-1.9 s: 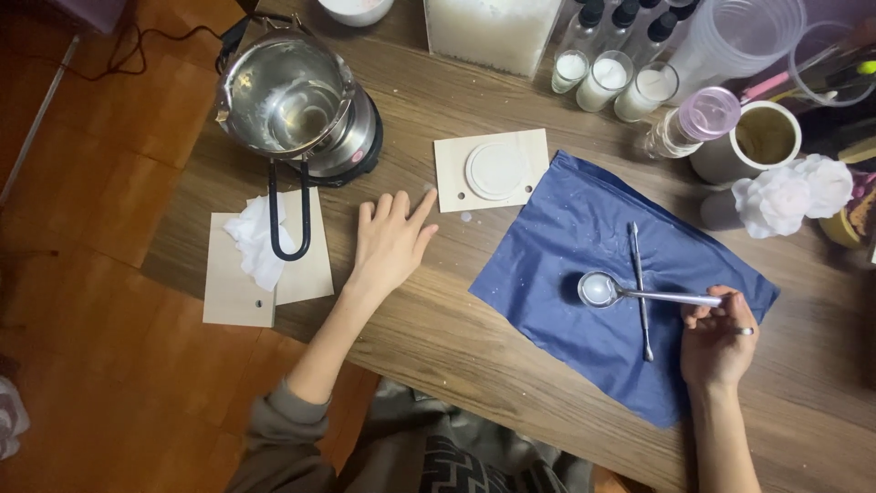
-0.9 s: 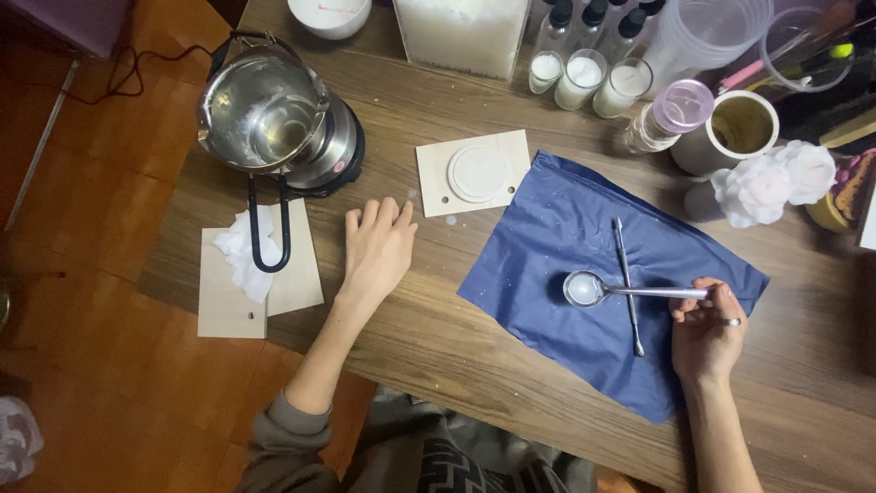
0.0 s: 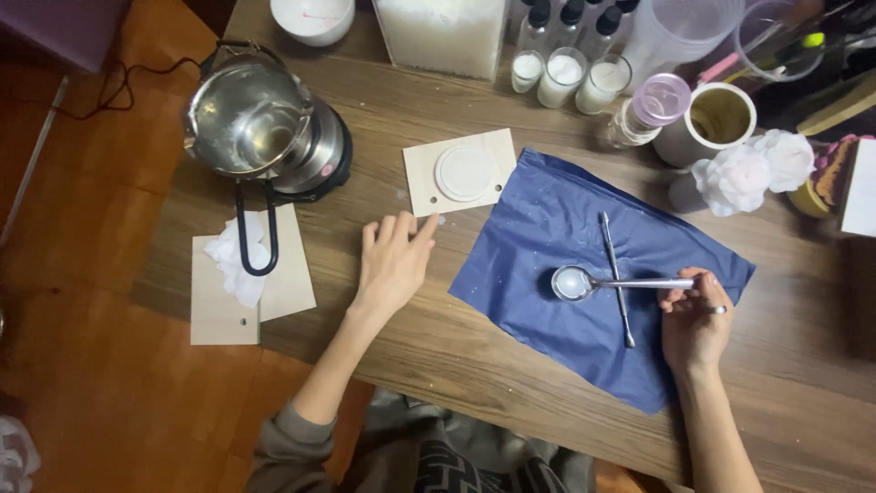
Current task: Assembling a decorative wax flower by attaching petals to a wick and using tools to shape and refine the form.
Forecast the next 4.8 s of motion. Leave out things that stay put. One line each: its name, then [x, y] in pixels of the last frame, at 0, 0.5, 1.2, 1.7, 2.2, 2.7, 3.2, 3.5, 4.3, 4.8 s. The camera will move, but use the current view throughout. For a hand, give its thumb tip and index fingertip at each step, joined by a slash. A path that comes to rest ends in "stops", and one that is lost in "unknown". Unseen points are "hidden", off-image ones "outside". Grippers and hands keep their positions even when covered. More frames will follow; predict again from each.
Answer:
left hand: [427, 241]/[434, 218] [441, 247]/[441, 217] [448, 265]/[441, 234] [451, 260]/[442, 239] [455, 263]/[443, 232] [458, 265]/[445, 229] stops
right hand: [707, 274]/[682, 275] [707, 275]/[681, 276] [713, 279]/[687, 273] [717, 276]/[687, 273] [717, 277]/[685, 273] [718, 279]/[687, 275] [719, 282]/[688, 278] [721, 283]/[688, 279] [728, 284]/[693, 280] [708, 286]/[677, 281]

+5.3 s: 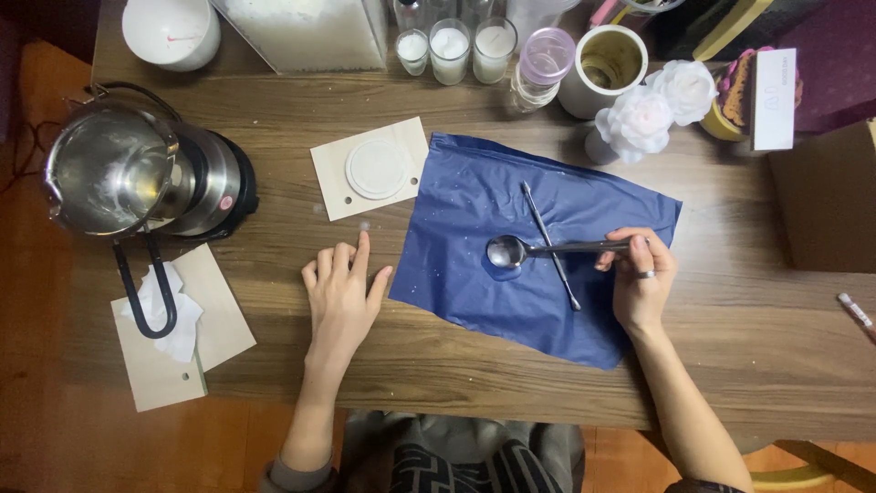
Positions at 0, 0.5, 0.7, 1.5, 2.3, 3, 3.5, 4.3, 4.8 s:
long-handled metal spoon: [552, 249] [553, 256] [551, 248] [525, 182] [154, 143] [169, 152] stops
thin metal sculpting tool: [550, 246] [550, 246] [550, 246] [550, 246] [550, 246] [550, 246] [563, 234] [486, 230] [423, 247]
left hand: [391, 269]/[366, 241] [392, 270]/[366, 241] [390, 270]/[364, 241] [358, 327]/[343, 295] [326, 353]/[317, 325] [348, 251]/[359, 240] [328, 216]/[333, 214] [337, 232]/[346, 224] [343, 242]/[354, 224]
right hand: [637, 236]/[610, 235] [640, 239]/[612, 238] [638, 239]/[612, 238] [641, 180]/[606, 177] [117, 123]/[128, 125] [557, 277]/[577, 266] [565, 258]/[572, 249] [499, 261]/[469, 229] [433, 256]/[399, 243]

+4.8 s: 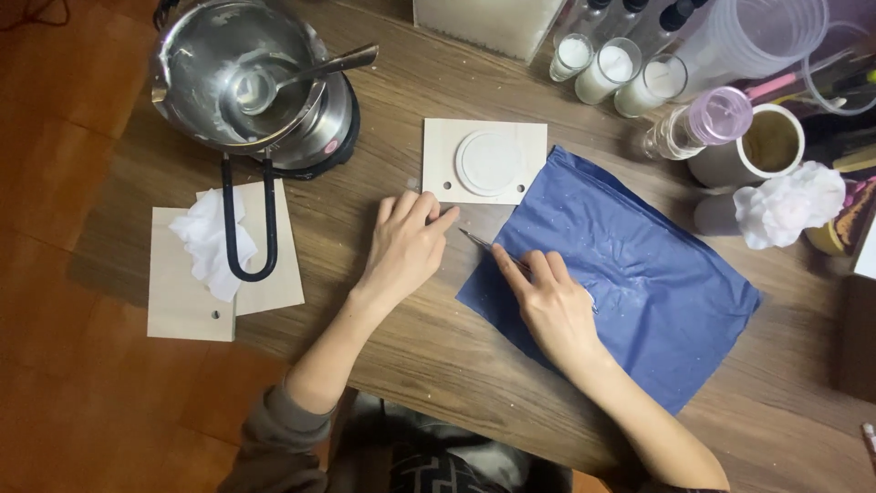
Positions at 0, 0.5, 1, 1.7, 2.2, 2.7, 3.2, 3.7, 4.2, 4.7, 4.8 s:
thin metal sculpting tool: [512, 260] [510, 260] [510, 259] [507, 256] [504, 254] [502, 251] [511, 243] [532, 256] [556, 265] [561, 250] [544, 246]
left hand: [437, 231]/[455, 216] [435, 229]/[451, 214] [434, 231]/[450, 216] [435, 231]/[451, 216] [431, 230]/[448, 217] [431, 229]/[448, 216] [444, 224]/[439, 216] [438, 252]/[434, 254] [195, 55]/[218, 13] [393, 211]/[417, 192] [390, 192]/[409, 163]
right hand: [532, 277]/[500, 252] [522, 272]/[495, 250] [523, 274]/[493, 250] [518, 273]/[488, 246] [517, 269]/[484, 242] [512, 260]/[481, 239] [528, 265]/[493, 234] [556, 270]/[522, 253] [540, 265]/[532, 250] [550, 252]/[544, 244] [526, 248]/[513, 237]

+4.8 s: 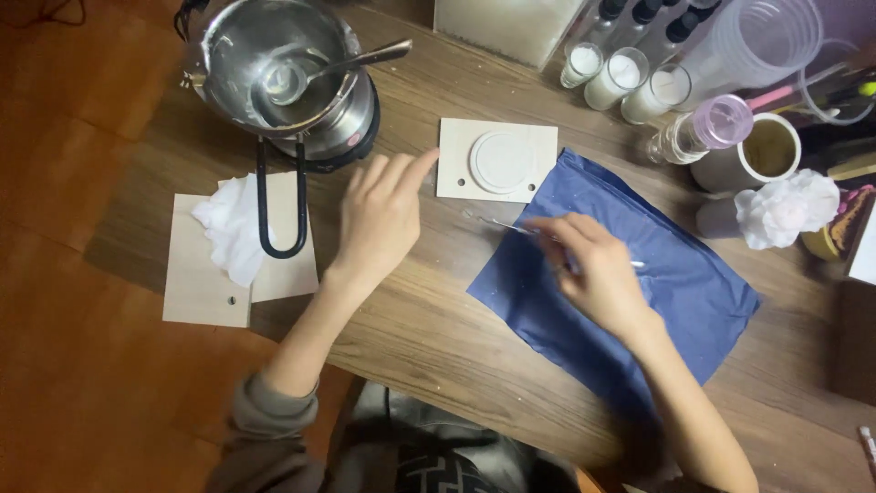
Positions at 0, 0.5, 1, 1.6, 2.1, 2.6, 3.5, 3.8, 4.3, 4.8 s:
thin metal sculpting tool: [558, 241] [500, 229] [485, 216] [485, 211] stops
left hand: [412, 185]/[433, 158] [439, 194]/[438, 165] [424, 171]/[426, 159] [407, 202]/[419, 181] [406, 201]/[421, 181] [407, 203]/[422, 181] [406, 199]/[421, 179] [407, 187]/[417, 171] [416, 193]/[427, 179] [416, 197]/[426, 180]
right hand: [541, 242]/[530, 231] [503, 239]/[483, 220] [491, 227]/[469, 202] [486, 221]/[464, 199] [484, 219]/[464, 198] [483, 215]/[463, 196] [482, 216]/[457, 190] [495, 214]/[476, 194] [485, 214]/[464, 191] [478, 212]/[459, 190]

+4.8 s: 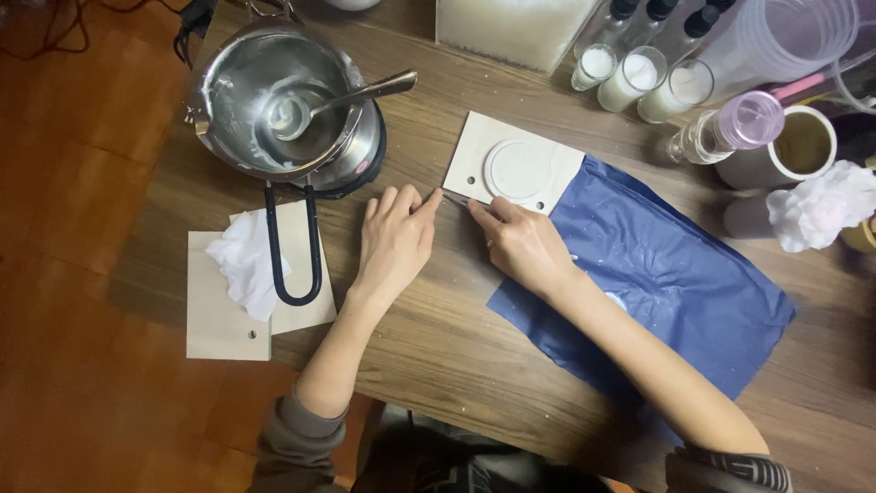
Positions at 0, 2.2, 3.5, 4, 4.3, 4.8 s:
left hand: [429, 218]/[438, 199] [410, 249]/[421, 281] [431, 207]/[442, 189] stops

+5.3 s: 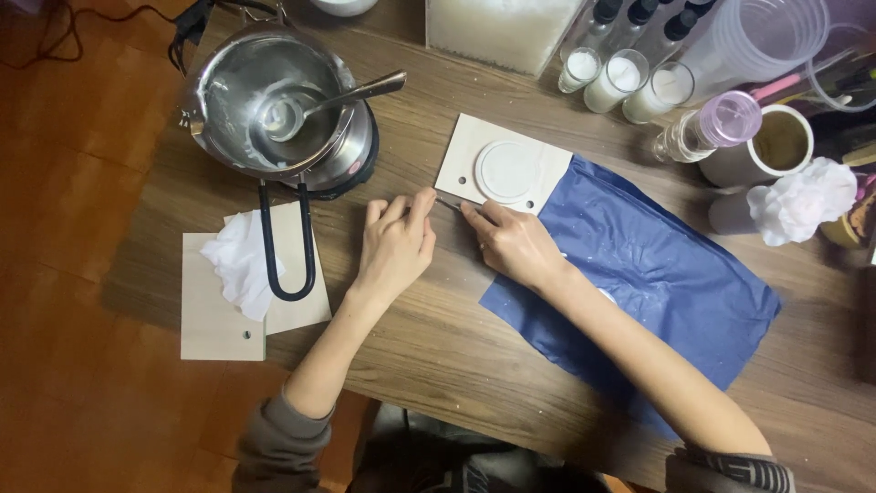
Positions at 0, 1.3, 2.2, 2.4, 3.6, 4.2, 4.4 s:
thin metal sculpting tool: [495, 225] [483, 236] [558, 313] [572, 334] [649, 335] [704, 328] [703, 294]
left hand: [422, 221]/[435, 197] [407, 227]/[418, 201] [471, 285]/[436, 242] [483, 300]/[443, 268] [263, 96]/[252, 41] [390, 153]/[374, 161] [506, 258]/[540, 256]
right hand: [487, 235]/[466, 211] [472, 243]/[448, 222] [540, 316]/[513, 302] [560, 337]/[529, 318] [663, 340]/[637, 326] [691, 322]/[685, 309] [695, 290]/[697, 292]

